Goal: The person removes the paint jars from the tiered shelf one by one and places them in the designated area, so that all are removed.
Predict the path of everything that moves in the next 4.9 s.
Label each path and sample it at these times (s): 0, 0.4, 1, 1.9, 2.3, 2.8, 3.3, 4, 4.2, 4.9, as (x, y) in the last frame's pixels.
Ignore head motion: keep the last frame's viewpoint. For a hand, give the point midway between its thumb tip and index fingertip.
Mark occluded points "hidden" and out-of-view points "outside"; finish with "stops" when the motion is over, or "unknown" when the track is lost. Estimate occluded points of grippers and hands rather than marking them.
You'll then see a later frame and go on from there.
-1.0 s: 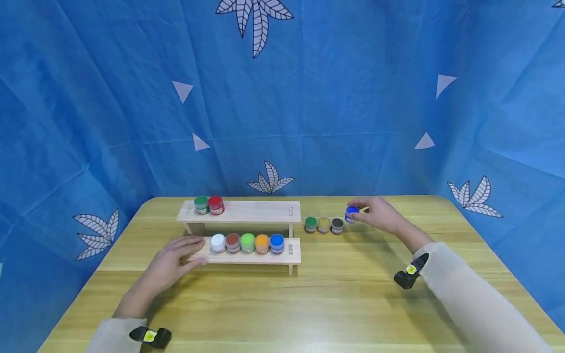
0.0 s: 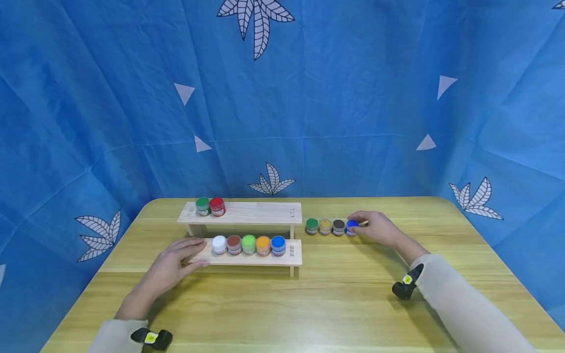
red paint jar: (217, 207) (217, 207) (217, 207) (217, 207) (217, 207) (217, 207) (217, 207) (217, 207) (218, 208) (244, 204)
right hand: (350, 222) (349, 217) (328, 205) (280, 196) (260, 195) (238, 193) (221, 196) (217, 204) (218, 205) (242, 200)

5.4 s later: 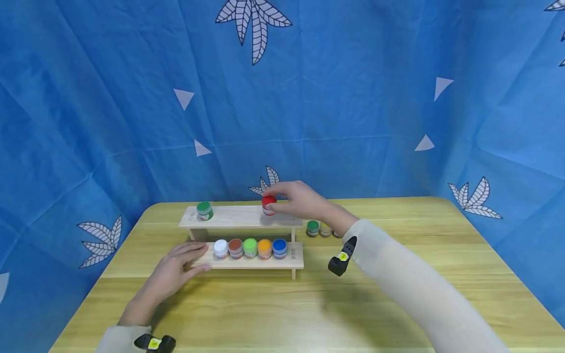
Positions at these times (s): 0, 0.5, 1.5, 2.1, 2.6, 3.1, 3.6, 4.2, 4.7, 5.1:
red paint jar: (269, 205) (292, 207) (339, 212) (361, 217) (369, 223) (367, 229) stops
right hand: (267, 202) (290, 204) (336, 209) (358, 214) (366, 221) (365, 225) (359, 216) (321, 206) (277, 202) (249, 203)

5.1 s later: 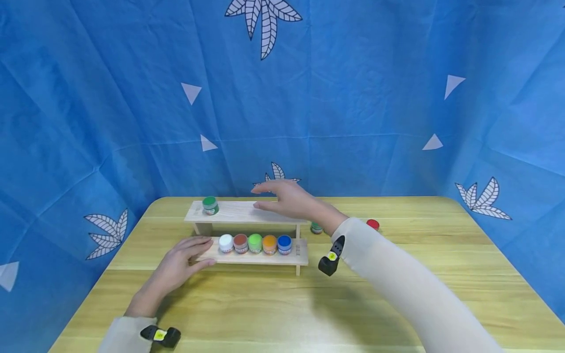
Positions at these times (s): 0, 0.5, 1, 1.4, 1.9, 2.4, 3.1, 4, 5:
green paint jar: (210, 206) (210, 206) (210, 206) (210, 205) (210, 206) (211, 209) (228, 208) (270, 206) (317, 216)
right hand: (255, 199) (228, 199) unknown

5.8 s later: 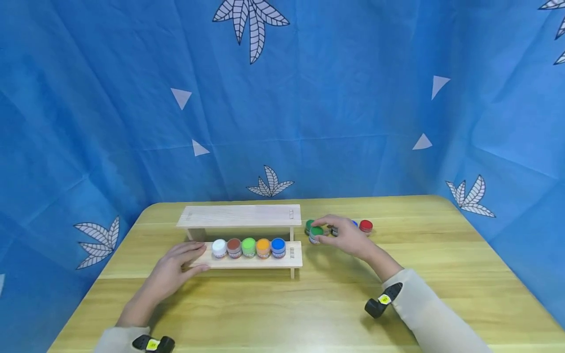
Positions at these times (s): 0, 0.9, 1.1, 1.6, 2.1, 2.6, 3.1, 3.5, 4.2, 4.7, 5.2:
green paint jar: (316, 234) (313, 249) stops
blue paint jar: (278, 247) (278, 247) (278, 247) (278, 247) (278, 247) (278, 247) (281, 253) (291, 254) (313, 244) (324, 240) (328, 242)
right hand: (314, 232) (311, 247) (311, 246) (308, 239) (290, 241) (277, 246) (277, 252) (287, 252) (310, 242) (320, 238) (324, 239)

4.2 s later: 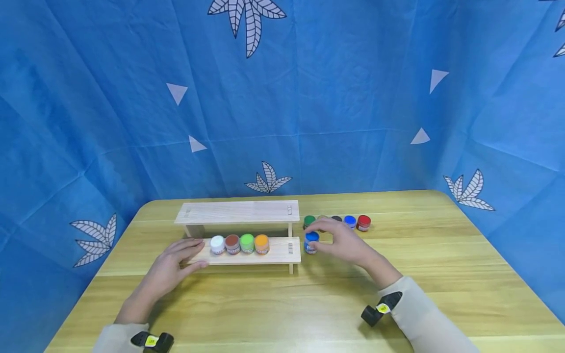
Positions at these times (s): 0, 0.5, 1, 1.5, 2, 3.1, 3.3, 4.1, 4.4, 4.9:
blue paint jar: (312, 240) (322, 236) (326, 238) (325, 245) stops
orange paint jar: (262, 243) (262, 243) (262, 243) (262, 243) (262, 243) (262, 243) (262, 243) (262, 243) (263, 248) (275, 249)
right hand: (308, 238) (318, 234) (322, 235) (321, 242) (320, 238) (273, 238) (264, 239) (258, 243) (259, 247) (271, 248)

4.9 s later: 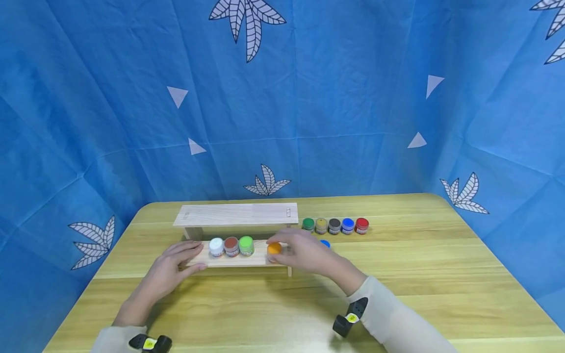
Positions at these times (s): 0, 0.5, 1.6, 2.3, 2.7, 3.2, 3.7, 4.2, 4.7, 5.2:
orange paint jar: (275, 251) (296, 247) (335, 233) (341, 240) (338, 248) stops
right hand: (270, 250) (292, 245) (329, 229) (336, 239) (334, 245) (334, 246) (330, 238) (311, 242) (277, 246) (254, 244)

